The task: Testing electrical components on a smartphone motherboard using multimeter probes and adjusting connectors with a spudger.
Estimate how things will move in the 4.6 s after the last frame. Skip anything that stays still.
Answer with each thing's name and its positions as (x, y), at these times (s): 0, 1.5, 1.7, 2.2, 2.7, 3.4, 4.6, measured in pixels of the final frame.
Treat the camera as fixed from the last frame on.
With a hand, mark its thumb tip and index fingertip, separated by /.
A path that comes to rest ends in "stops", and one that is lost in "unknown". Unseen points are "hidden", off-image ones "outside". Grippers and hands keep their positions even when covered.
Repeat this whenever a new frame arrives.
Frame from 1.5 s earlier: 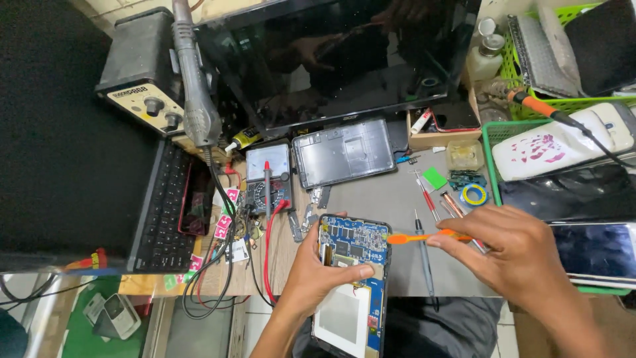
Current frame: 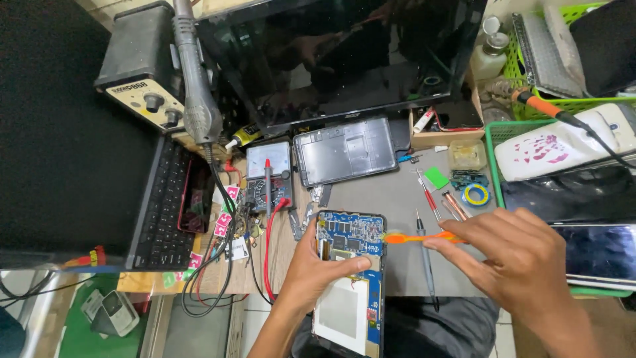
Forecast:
opened tablet with blue circuit board: (350, 283) (346, 277) (342, 270) (332, 257) (341, 257) (370, 254) (380, 256)
orange toothbrush: (439, 237) (428, 257) (425, 258) (420, 286) (438, 201) stops
gray multimeter probe with black tip: (425, 258) (425, 258) (425, 258) (425, 258) (425, 258) (436, 245) (471, 302)
left hand: (369, 261)/(345, 220) (361, 250)/(329, 212) (356, 245)/(328, 210) (342, 233)/(293, 205) (355, 238)/(311, 210) (382, 231)/(339, 204) (264, 184)/(257, 177)
right hand: (428, 249)/(444, 234) (418, 266)/(429, 252) (414, 269)/(426, 255) (411, 295)/(418, 279) (447, 212)/(442, 198) (433, 260)/(427, 223) (520, 302)/(469, 290)

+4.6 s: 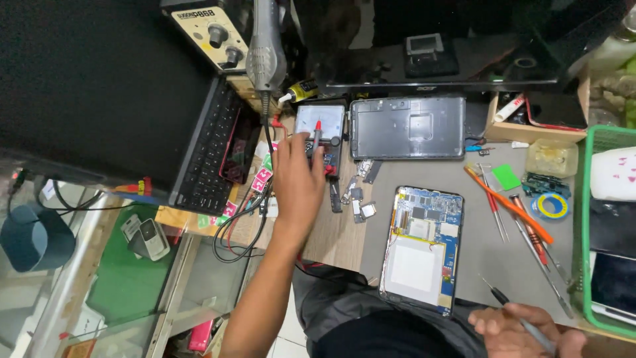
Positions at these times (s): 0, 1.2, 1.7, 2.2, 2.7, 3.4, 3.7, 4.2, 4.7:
gray multimeter probe with black tip: (527, 324) (523, 245) (513, 233) (527, 227) (530, 231) (541, 228) (540, 223) (537, 225) (529, 227)
gray multimeter probe with red tip: (315, 146) (371, 241) (393, 259) (393, 255) (380, 253) (385, 253) (386, 253) (386, 252) (366, 260)
left hand: (316, 149)/(309, 141) (397, 223)/(403, 209) (423, 241)/(427, 228) (424, 241)/(420, 226) (413, 234)/(409, 228) (415, 238)/(411, 231) (417, 237)/(412, 230) (416, 236)/(410, 230) (392, 240)/(387, 234)
right hand: (575, 334)/(515, 307) (488, 241)/(489, 220) (487, 231)/(485, 208) (501, 225)/(486, 223) (504, 226)/(489, 224) (498, 224)/(495, 215) (495, 221)/(491, 213) (494, 222)/(489, 216) (487, 223)/(483, 218)

